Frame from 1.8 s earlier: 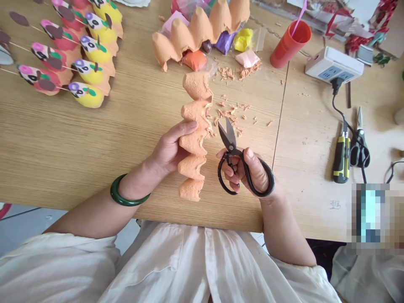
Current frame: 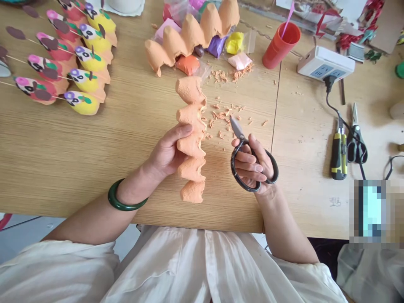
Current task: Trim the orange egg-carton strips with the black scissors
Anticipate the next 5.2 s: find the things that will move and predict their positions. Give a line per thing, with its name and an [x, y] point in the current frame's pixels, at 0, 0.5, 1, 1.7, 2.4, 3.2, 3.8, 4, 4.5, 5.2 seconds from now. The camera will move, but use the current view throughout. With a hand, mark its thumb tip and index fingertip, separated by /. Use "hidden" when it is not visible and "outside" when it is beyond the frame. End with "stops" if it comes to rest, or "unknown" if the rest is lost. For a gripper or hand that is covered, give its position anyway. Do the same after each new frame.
orange egg-carton strip: [191, 143] [191, 143] [194, 142] [202, 144] [204, 151] [207, 154] [205, 151] [200, 147] stops
black scissors with large loop handles: [246, 150] [232, 156] [227, 163] [229, 167] [225, 157] [225, 155] [235, 149] [232, 152] [223, 164] [225, 167]
left hand: [195, 125]/[197, 123] [192, 121]/[195, 128] [194, 120]/[204, 124] [201, 125]/[212, 134] [206, 129]/[215, 133] [208, 133]/[219, 141] [208, 134]/[211, 134] [202, 132]/[203, 128] [200, 130]/[198, 125] [202, 131]/[203, 129]
right hand: [248, 132]/[233, 147] [232, 142]/[213, 156] [224, 153]/[210, 164] [223, 160]/[225, 172] [221, 159]/[216, 147] [224, 156]/[218, 143] [225, 150]/[225, 145] [218, 156]/[223, 146] [221, 166]/[223, 173] [221, 168]/[231, 179]

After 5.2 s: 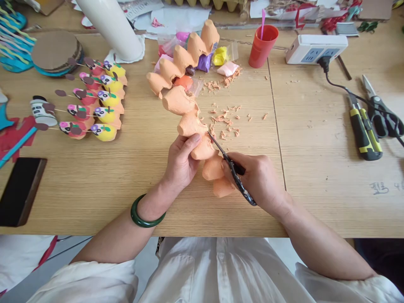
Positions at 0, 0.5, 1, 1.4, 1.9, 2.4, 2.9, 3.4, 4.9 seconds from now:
orange egg-carton strip: [202, 146] [200, 147] [201, 148] [199, 147] [194, 151] [187, 153] [198, 153] [200, 162] [195, 168]
black scissors with large loop handles: [230, 164] [232, 160] [235, 153] [230, 159] [232, 152] [228, 152] [225, 153] [223, 151] [223, 155]
left hand: [200, 132]/[201, 130] [196, 126]/[205, 131] [198, 131]/[201, 130] [197, 130]/[199, 129] [195, 127]/[200, 131] [190, 130]/[201, 126] [195, 121]/[216, 132] [207, 131]/[217, 147] [208, 150]/[217, 152]
right hand: [227, 166]/[239, 175] [219, 156]/[222, 170] [231, 137]/[220, 156] [223, 151]/[232, 175] [220, 153]/[224, 160] [223, 158]/[220, 148] [229, 157]/[219, 147] [228, 154]/[222, 144] [224, 156]/[218, 146]

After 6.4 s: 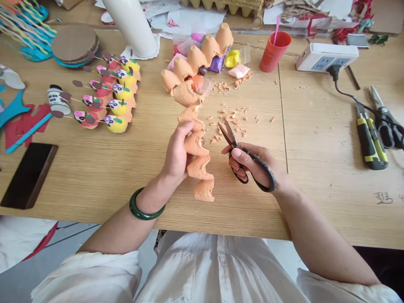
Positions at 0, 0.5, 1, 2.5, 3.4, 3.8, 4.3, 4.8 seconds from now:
orange egg-carton strip: hidden [200, 144] [203, 145] [203, 150] [206, 148] [205, 148] [207, 143] [210, 143]
black scissors with large loop handles: [239, 152] [237, 159] [235, 160] [237, 166] [242, 161] [243, 162] [240, 162] [243, 163]
right hand: [229, 148]/[239, 164] [222, 163]/[228, 170] [225, 164]/[237, 173] [221, 162]/[236, 180] [226, 164]/[244, 178] [227, 159]/[235, 174] [225, 163]/[242, 178] [226, 165]/[245, 180]

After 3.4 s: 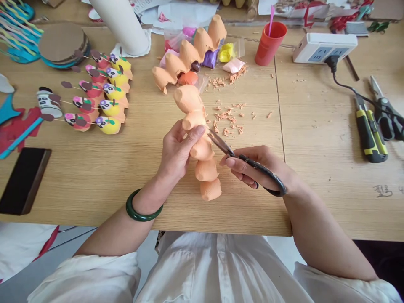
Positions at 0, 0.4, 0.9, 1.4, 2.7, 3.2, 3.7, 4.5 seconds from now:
orange egg-carton strip: [200, 146] [199, 147] [201, 142] [204, 141] [201, 141] [199, 139] stops
left hand: [204, 124]/[199, 127] [203, 122]/[198, 126] [202, 122]/[197, 121] [208, 132]/[198, 120] [206, 135]/[192, 119] [196, 127]/[193, 119] [194, 127]/[197, 122] [194, 132]/[195, 121]
right hand: [220, 162]/[240, 176] [221, 157]/[232, 172] [219, 161]/[238, 176] [221, 163]/[241, 178] [216, 166]/[240, 182] [223, 152]/[227, 174] [224, 151]/[225, 173] [230, 147]/[232, 180]

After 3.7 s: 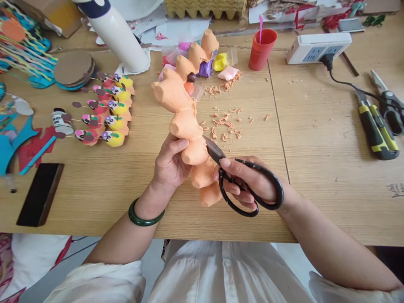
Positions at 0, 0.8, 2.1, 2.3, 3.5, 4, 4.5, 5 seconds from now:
orange egg-carton strip: [193, 146] [195, 146] [199, 149] [197, 148] [190, 151] [191, 155] [191, 162] [192, 155]
black scissors with large loop handles: [231, 171] [231, 171] [232, 171] [232, 170] [233, 158] [224, 161] [222, 165] [225, 158]
left hand: [189, 137]/[193, 131] [189, 141]/[191, 131] [197, 141]/[193, 136] [194, 141]/[192, 133] [179, 137]/[181, 135] [187, 142]/[185, 142] [193, 144]/[189, 142] [188, 141]/[189, 139]
right hand: [217, 159]/[221, 180] [221, 156]/[229, 187] [216, 160]/[232, 188] [217, 152]/[227, 181] [225, 145]/[219, 165] [224, 163]/[219, 155] [223, 162]/[216, 155] [214, 162]/[220, 159]

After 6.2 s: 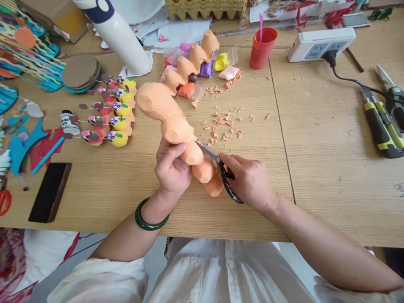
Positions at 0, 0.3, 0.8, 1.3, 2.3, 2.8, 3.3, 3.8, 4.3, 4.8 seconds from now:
orange egg-carton strip: [188, 146] [190, 145] [199, 155] [198, 159] [197, 157] [210, 150] [212, 145] [211, 148] [214, 150] [212, 147]
black scissors with large loop handles: [222, 167] [223, 165] [234, 151] [230, 153] [234, 143] [239, 129] [235, 140] [234, 152] [237, 158] [242, 155]
left hand: [183, 142]/[180, 132] [183, 138]/[180, 131] [183, 123]/[193, 132] [181, 125]/[199, 131] [184, 122]/[197, 130] [188, 130]/[199, 126] [199, 135]/[199, 137] [202, 134]/[207, 136] [206, 142]/[211, 140] [204, 137]/[207, 138]
right hand: [228, 168]/[220, 168] [218, 167]/[231, 177] [226, 139]/[223, 154] [225, 145]/[218, 157] [230, 135]/[225, 143] [224, 133]/[222, 124] [233, 151]/[227, 135] [236, 160]/[225, 146] [238, 163]/[229, 151] [236, 162]/[238, 162]

